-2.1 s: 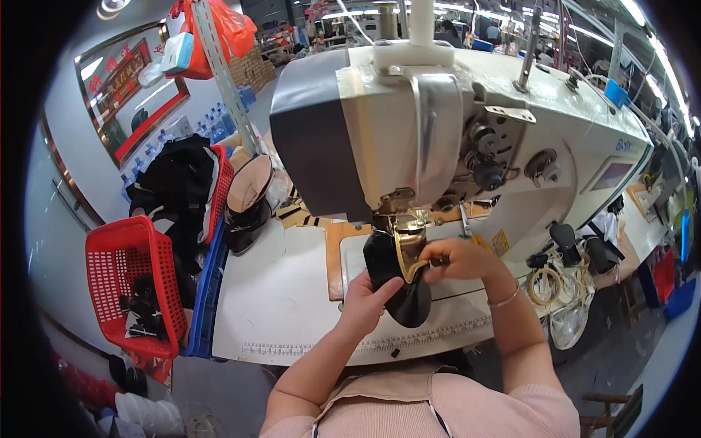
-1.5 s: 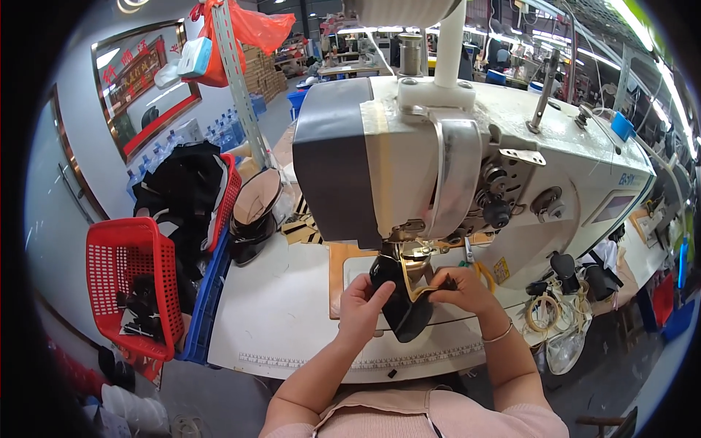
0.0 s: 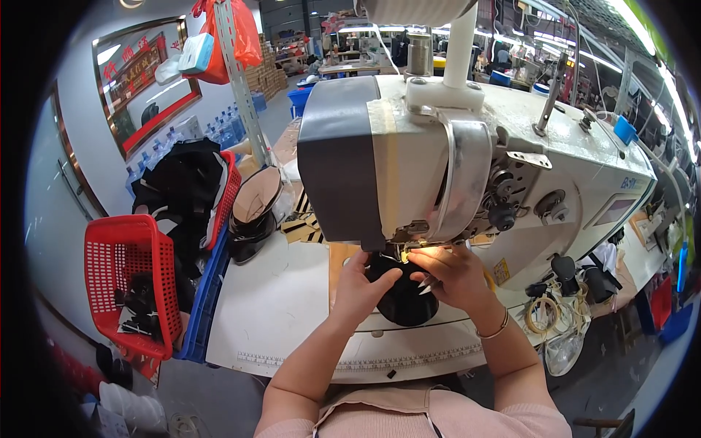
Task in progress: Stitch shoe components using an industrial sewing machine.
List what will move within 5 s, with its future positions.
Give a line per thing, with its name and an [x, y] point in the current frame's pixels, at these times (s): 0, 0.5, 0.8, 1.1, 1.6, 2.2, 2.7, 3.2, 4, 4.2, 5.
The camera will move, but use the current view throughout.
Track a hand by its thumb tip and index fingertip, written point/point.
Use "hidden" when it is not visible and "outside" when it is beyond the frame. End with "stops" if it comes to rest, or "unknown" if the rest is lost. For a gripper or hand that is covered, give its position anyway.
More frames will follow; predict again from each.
black shoe upper with tan lining: [403, 291] [391, 290] [388, 288] [383, 286] [393, 282] [409, 285] [406, 281] [410, 278] [389, 277] [387, 277] [376, 276]
small metal thread snips: [429, 287] [417, 291] [410, 294] [408, 295] [436, 289] hidden hidden hidden [451, 279] [450, 286] [413, 308]
left hand: [399, 270]/[388, 249] [393, 259]/[388, 241] [389, 269]/[382, 247] [384, 266]/[381, 243] [384, 249]/[379, 227] [384, 282]/[398, 273] [382, 273]/[390, 266] [386, 272]/[390, 266] [359, 260]/[363, 242] [361, 266]/[361, 245] [368, 270]/[367, 260]
right hand: [415, 277]/[418, 256] [412, 278]/[416, 257] [407, 282]/[416, 260] [404, 282]/[415, 261] [442, 277]/[424, 254] [439, 286]/[422, 257] [437, 277]/[420, 252] [440, 261]/[425, 248] [438, 269]/[446, 254] [436, 278]/[440, 266] [402, 293]/[406, 273]

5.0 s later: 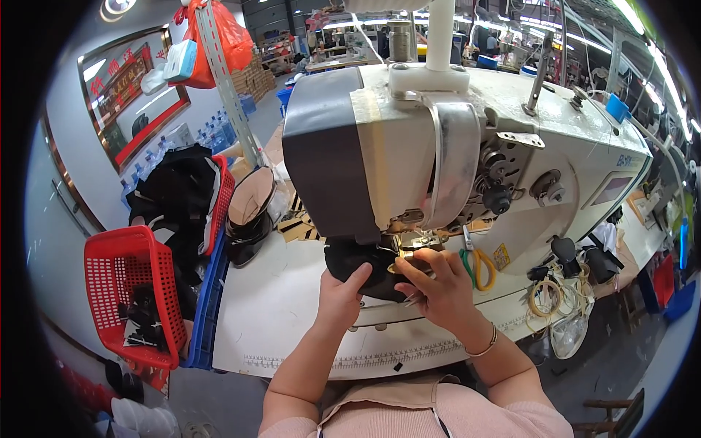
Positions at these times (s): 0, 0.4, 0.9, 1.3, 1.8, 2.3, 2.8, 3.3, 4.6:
black shoe upper with tan lining: [375, 269] [381, 267] [383, 270] [387, 273] [385, 273] [384, 263] [389, 257] [395, 259] [404, 268]
small metal thread snips: [414, 299] [446, 295] [449, 268] [469, 254] [441, 277] [431, 286] [418, 298] [451, 262] [445, 282]
left hand: [367, 263]/[365, 254] [371, 263]/[364, 256] [366, 268]/[362, 253] [372, 284]/[366, 263] [382, 284]/[376, 270] [372, 265]/[370, 256] [389, 266]/[381, 250] [381, 258]/[381, 246] [374, 286]/[371, 287]
right hand: [402, 285]/[404, 264] [420, 289]/[437, 261] [442, 264]/[444, 251] [454, 258]/[449, 243] [443, 264]/[424, 251] [437, 268]/[422, 256] [428, 281]/[417, 264] [431, 267]/[434, 255] [418, 288]/[431, 273]

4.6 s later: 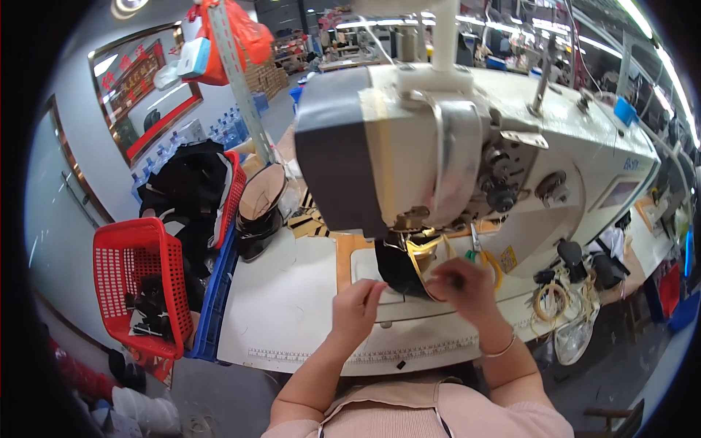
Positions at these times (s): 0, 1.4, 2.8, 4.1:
black shoe upper with tan lining: [411, 266] [409, 273] [402, 265] [424, 324]
small metal thread snips: [451, 281] [453, 263] [431, 287] [455, 345]
left hand: [381, 283]/[378, 284] [394, 277]/[395, 269] [395, 250]/[388, 235] [408, 376]/[414, 364]
right hand: [424, 286]/[437, 272] [441, 258]/[453, 235] [411, 284]/[419, 285] [443, 357]/[440, 345]

